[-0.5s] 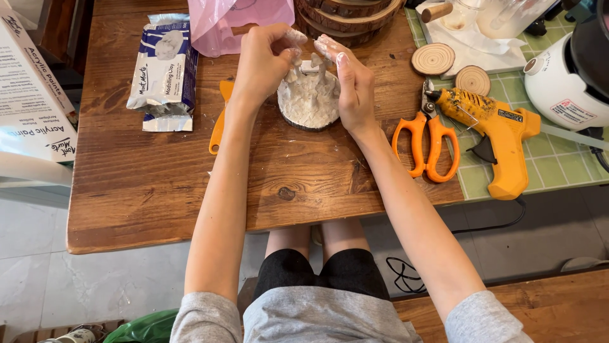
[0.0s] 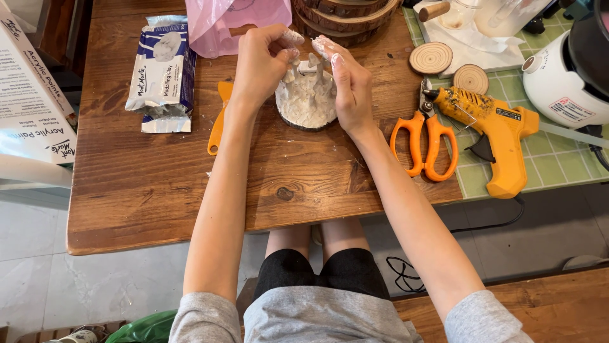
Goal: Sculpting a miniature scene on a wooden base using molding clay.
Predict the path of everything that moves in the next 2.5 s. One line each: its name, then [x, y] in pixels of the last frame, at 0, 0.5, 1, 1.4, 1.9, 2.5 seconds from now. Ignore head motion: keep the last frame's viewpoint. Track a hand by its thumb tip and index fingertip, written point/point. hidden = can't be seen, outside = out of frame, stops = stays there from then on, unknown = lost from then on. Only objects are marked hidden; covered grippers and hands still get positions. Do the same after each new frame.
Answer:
left hand: [292, 49]/[300, 38] [290, 45]/[290, 31] [280, 77]/[286, 43] [280, 81]/[285, 49] [270, 70]/[271, 45] [181, 123]/[166, 115]
right hand: [339, 59]/[319, 49] [376, 39]/[345, 35] [351, 52]/[343, 39] [333, 79]/[324, 68] [329, 83]/[322, 76] [321, 55]/[307, 49]

